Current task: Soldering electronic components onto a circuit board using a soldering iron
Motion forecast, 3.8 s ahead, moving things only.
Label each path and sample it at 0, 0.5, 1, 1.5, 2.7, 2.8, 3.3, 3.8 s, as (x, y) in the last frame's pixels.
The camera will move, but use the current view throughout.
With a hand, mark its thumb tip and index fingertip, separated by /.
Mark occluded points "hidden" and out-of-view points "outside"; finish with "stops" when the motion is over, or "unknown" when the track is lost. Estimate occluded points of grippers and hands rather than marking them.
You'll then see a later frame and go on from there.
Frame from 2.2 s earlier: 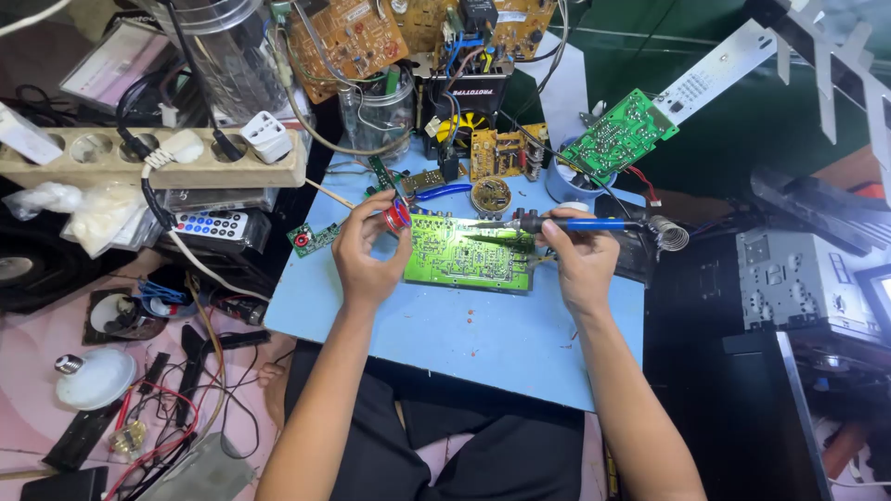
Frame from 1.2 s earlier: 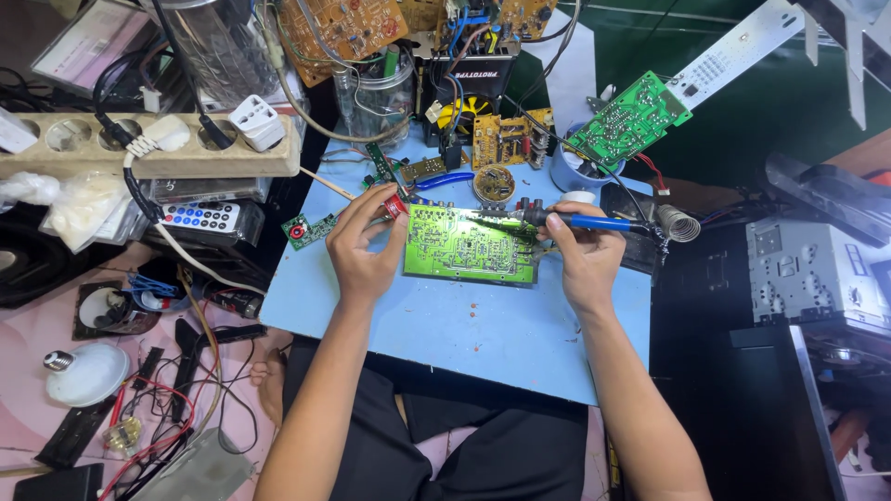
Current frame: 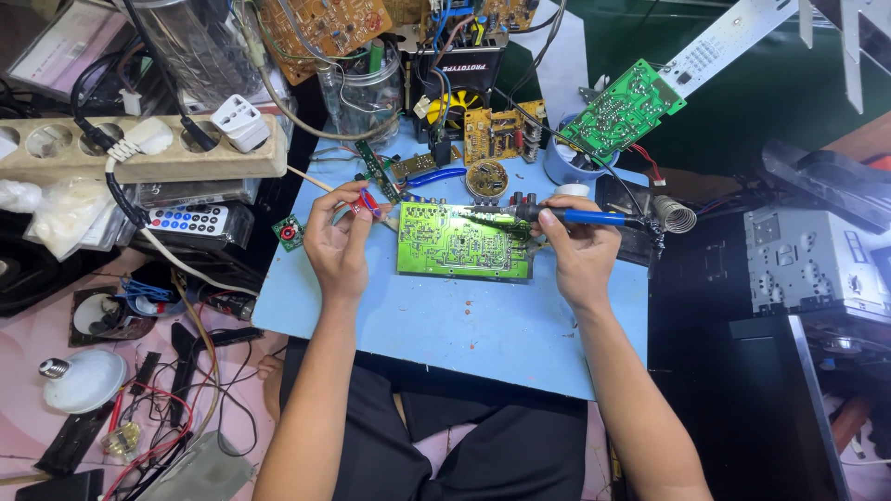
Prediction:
blue-handled soldering iron: (551, 214) (551, 215) (550, 214) (551, 211) (523, 128) (524, 127) (523, 122) (527, 114)
red spool of solder wire: (368, 205) (369, 211) (366, 216) (367, 195) hidden hidden (384, 169) (366, 168)
left hand: (365, 209)/(357, 198) (356, 203)/(367, 192) (351, 198)/(359, 199) (377, 202)/(352, 178) (396, 171)/(406, 161) (393, 169)/(404, 161) (402, 179)/(385, 150) (382, 178)/(369, 149)
right hand: (543, 211)/(548, 207) (541, 212)/(547, 208) (541, 211)/(547, 205) (541, 208)/(548, 200) (518, 113)/(515, 118) (519, 112)/(516, 116) (513, 113)/(510, 122) (521, 101)/(516, 107)

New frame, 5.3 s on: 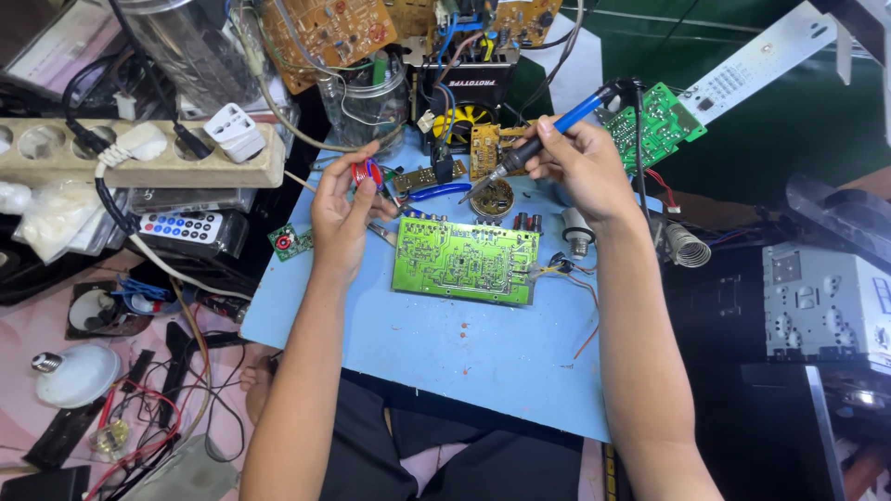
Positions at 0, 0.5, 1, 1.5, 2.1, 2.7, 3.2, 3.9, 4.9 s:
blue-handled soldering iron: (535, 145) (536, 143) (537, 149) (536, 159) (541, 164) (530, 175) stops
red spool of solder wire: (366, 175) (371, 178) (386, 188) (391, 189) (409, 205) (414, 207) (419, 212) stops
left hand: (371, 177)/(365, 153) (388, 190)/(371, 153) (404, 202)/(387, 174) (406, 203)/(389, 172) (421, 220)/(405, 190) (426, 223)/(411, 195) (431, 226)/(412, 201) stops
right hand: (539, 119)/(527, 132) (536, 127)/(530, 133) (533, 134)/(529, 131) (548, 143)/(554, 138) (550, 145)/(560, 139) (529, 158)/(544, 158) (525, 160)/(535, 161) (526, 164)/(533, 159) (525, 161)/(534, 154)

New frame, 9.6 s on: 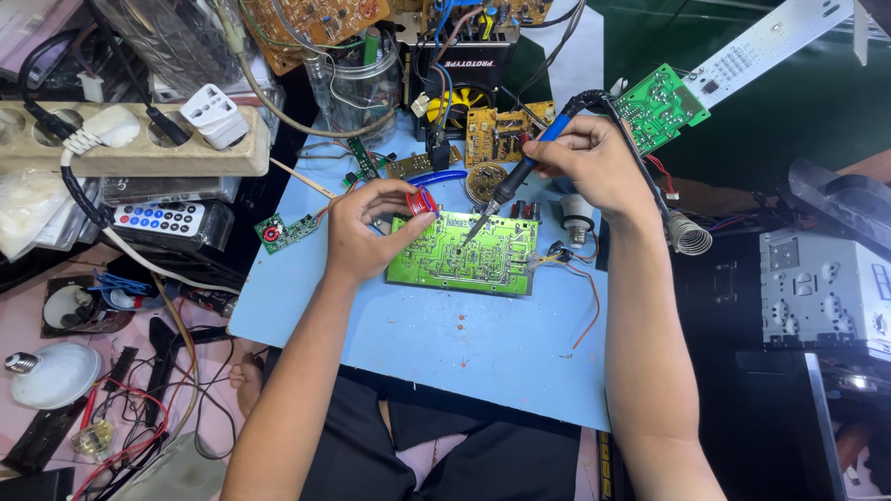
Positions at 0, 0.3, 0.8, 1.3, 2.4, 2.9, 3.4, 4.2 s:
right hand: (526, 151)/(532, 145) (526, 149)/(534, 144) (525, 152)/(538, 153) (528, 152)/(537, 154) (531, 157)/(539, 150) (530, 157)/(538, 148) (532, 157)/(540, 149) (533, 152)/(549, 158)

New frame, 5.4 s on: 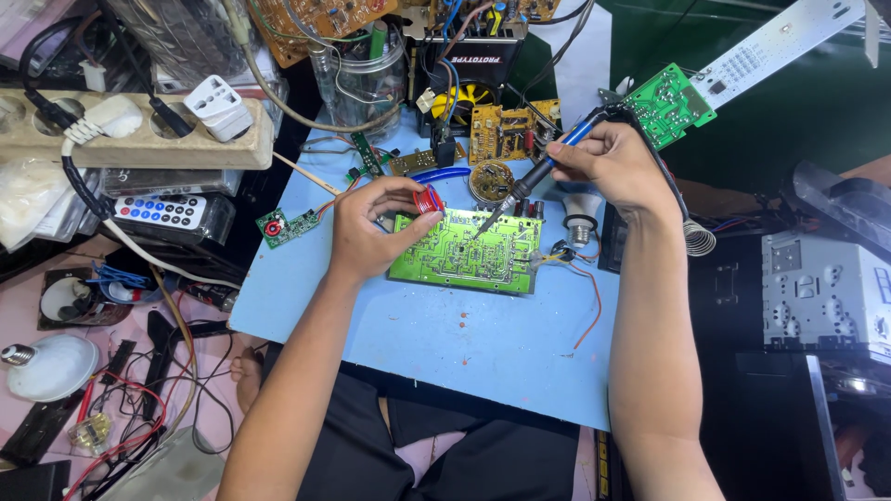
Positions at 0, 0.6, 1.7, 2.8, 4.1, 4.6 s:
blue-handled soldering iron: (544, 164) (546, 164) (554, 158) (567, 151) (571, 200) (589, 200)
red spool of solder wire: (427, 202) (429, 202) (427, 201) (425, 199) (403, 183) (407, 183)
left hand: (440, 220)/(422, 194) (439, 219)/(420, 194) (440, 219)/(421, 195) (438, 215)/(421, 191) (408, 191)/(403, 169) (411, 191)/(406, 171)
right hand: (548, 148)/(556, 147) (549, 149)/(556, 138) (557, 136)/(563, 131) (582, 119)/(584, 125) (598, 177)/(587, 177) (613, 176)/(606, 177)

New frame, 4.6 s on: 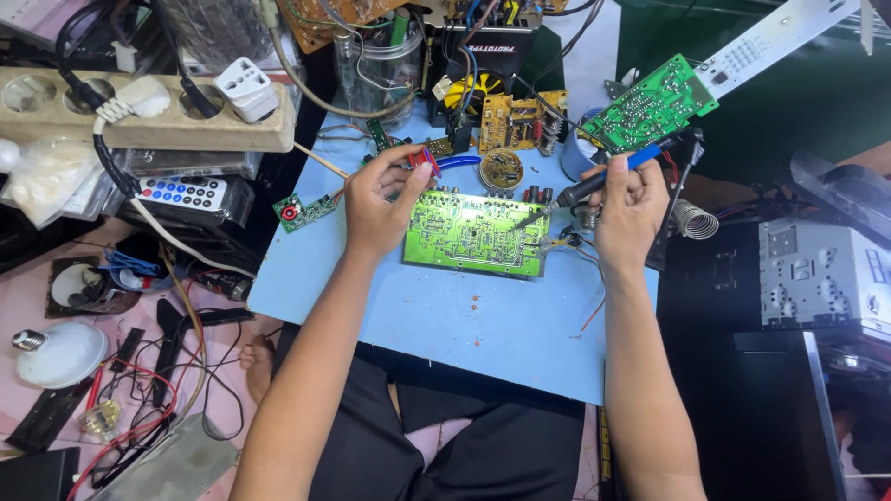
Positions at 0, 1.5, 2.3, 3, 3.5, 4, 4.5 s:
blue-handled soldering iron: (596, 181) (587, 191) (592, 192) (600, 186) (596, 175) (592, 175) (572, 181)
left hand: (428, 170)/(421, 151) (426, 167)/(420, 149) (427, 168)/(421, 151) (428, 168)/(421, 151) (426, 165)/(416, 145) (448, 192)/(434, 162) (442, 182)/(423, 164)
right hand: (619, 156)/(612, 158) (599, 155)/(604, 174) (610, 154)/(615, 175) (620, 154)/(623, 170) (635, 157)/(619, 159) (628, 156)/(613, 162) (605, 161)/(585, 167)

